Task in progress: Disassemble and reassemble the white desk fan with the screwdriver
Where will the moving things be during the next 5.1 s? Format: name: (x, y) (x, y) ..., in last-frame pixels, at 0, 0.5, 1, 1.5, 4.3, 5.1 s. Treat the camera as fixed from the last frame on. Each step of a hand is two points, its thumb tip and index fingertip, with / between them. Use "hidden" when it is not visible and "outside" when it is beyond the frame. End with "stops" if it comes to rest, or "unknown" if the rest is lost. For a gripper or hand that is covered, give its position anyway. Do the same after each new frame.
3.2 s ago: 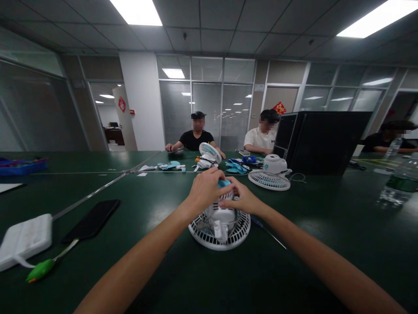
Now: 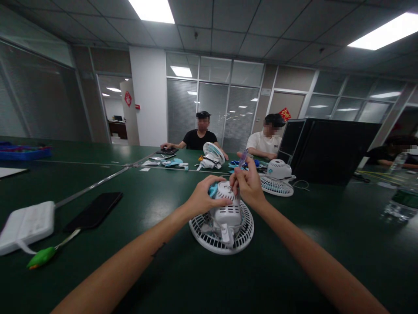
purple-handled screwdriver: (238, 171) (237, 171) (231, 167) (242, 160) hidden hidden
right hand: (233, 167)/(235, 156) (233, 167)/(234, 156) (223, 173)/(226, 157) (232, 165)/(238, 136) unknown

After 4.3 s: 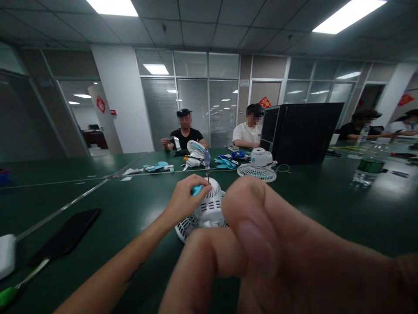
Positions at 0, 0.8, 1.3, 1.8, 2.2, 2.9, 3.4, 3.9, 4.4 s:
purple-handled screwdriver: hidden hidden (206, 165) (208, 163) (209, 162) (213, 160) (219, 160) (235, 186) (233, 192)
round light-blue fan cap: hidden hidden (197, 190) (197, 190) (197, 190) (197, 190) (198, 190) (192, 180) (213, 180)

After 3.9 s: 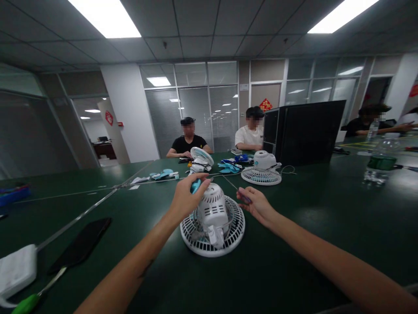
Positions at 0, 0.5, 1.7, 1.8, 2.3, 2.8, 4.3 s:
purple-handled screwdriver: (238, 190) (237, 196) (238, 193) (237, 194) (238, 195) (236, 195) (172, 195)
round light-blue fan cap: (195, 186) (216, 185) hidden hidden (212, 191) (204, 189) (206, 189)
left hand: (209, 180)/(211, 176) (228, 182)/(224, 183) (221, 184)/(228, 187) (221, 182)/(227, 186) (215, 184)/(221, 180) (209, 185)/(210, 183) (179, 167)/(182, 183)
right hand: (237, 189)/(247, 195) (236, 191)/(243, 195) (242, 192)/(242, 193) (241, 192)/(242, 193) (239, 192)/(242, 193) (236, 193)/(240, 195) (196, 207)/(197, 185)

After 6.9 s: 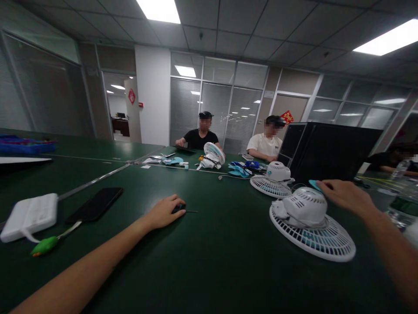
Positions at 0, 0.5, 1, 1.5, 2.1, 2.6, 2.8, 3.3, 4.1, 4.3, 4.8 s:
white desk fan: (310, 222) (310, 222) (310, 224) (309, 224) (306, 195) (282, 202) (281, 202) (276, 203) (215, 228) (214, 226) (218, 227)
purple-handled screwdriver: (183, 210) (181, 209) (181, 206) (182, 206) (182, 206) (183, 205) (182, 205) (180, 203) (172, 211) stops
round light-blue fan cap: (315, 185) (305, 211) (291, 249) stops
left hand: (185, 210)/(185, 206) (184, 210)/(185, 206) (180, 208)/(183, 205) (180, 208)/(184, 207) (180, 207)/(184, 206) (180, 208)/(184, 206) (180, 207)/(184, 206) (178, 206)/(182, 203) (188, 201)/(191, 192) (194, 207)/(197, 193) (203, 224)/(207, 199)

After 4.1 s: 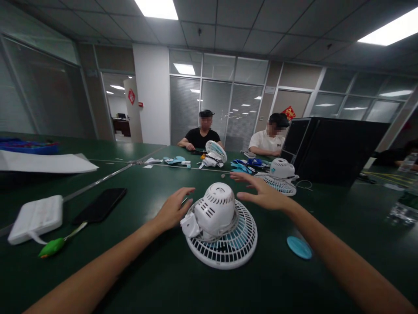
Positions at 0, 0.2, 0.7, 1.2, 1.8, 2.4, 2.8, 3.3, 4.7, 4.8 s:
purple-handled screwdriver: (185, 200) (185, 200) (185, 200) (185, 200) (185, 200) (185, 200) (185, 200) hidden (254, 166) (245, 156)
left hand: (192, 200)/(195, 191) (199, 206)/(201, 192) (209, 224)/(212, 198) (208, 220)/(211, 198) (208, 221)/(211, 193) (210, 223)/(213, 193) (210, 223)/(212, 193) (198, 200)/(199, 191) (228, 189)/(224, 177) (230, 200)/(228, 182)
right hand: (238, 195)/(230, 175) (283, 192)/(285, 192) (309, 210)/(312, 213) (295, 199)/(294, 199) (229, 192)/(227, 194) (230, 197)/(226, 200) (228, 195)/(227, 198) (232, 192)/(225, 191) (281, 143)/(267, 148) (270, 130)/(260, 140)

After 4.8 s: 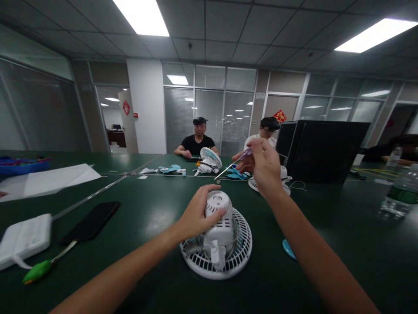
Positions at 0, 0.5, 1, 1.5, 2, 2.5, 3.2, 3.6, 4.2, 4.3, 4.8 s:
purple-handled screwdriver: (234, 162) (231, 177) (227, 180) (226, 180) (227, 179) (228, 178) (223, 181) (214, 178) (225, 177) (224, 177) (226, 181)
left hand: (222, 207)/(220, 189) (221, 214)/(219, 199) (220, 214)/(217, 203) (220, 213)/(217, 204) (220, 213)/(217, 208) (220, 213)/(218, 208) (220, 213)/(216, 206) (221, 213)/(219, 204) (228, 198)/(220, 208) (227, 198)/(220, 209) (224, 200)/(223, 209)
right hand: (252, 138)/(245, 147) (228, 160)/(231, 146) (221, 170)/(220, 151) (220, 171)/(219, 152) (222, 170)/(221, 150) (222, 170)/(223, 149) (215, 175)/(214, 156) (208, 171)/(202, 164) (223, 169)/(215, 156) (221, 169)/(217, 157) (228, 171)/(226, 167)

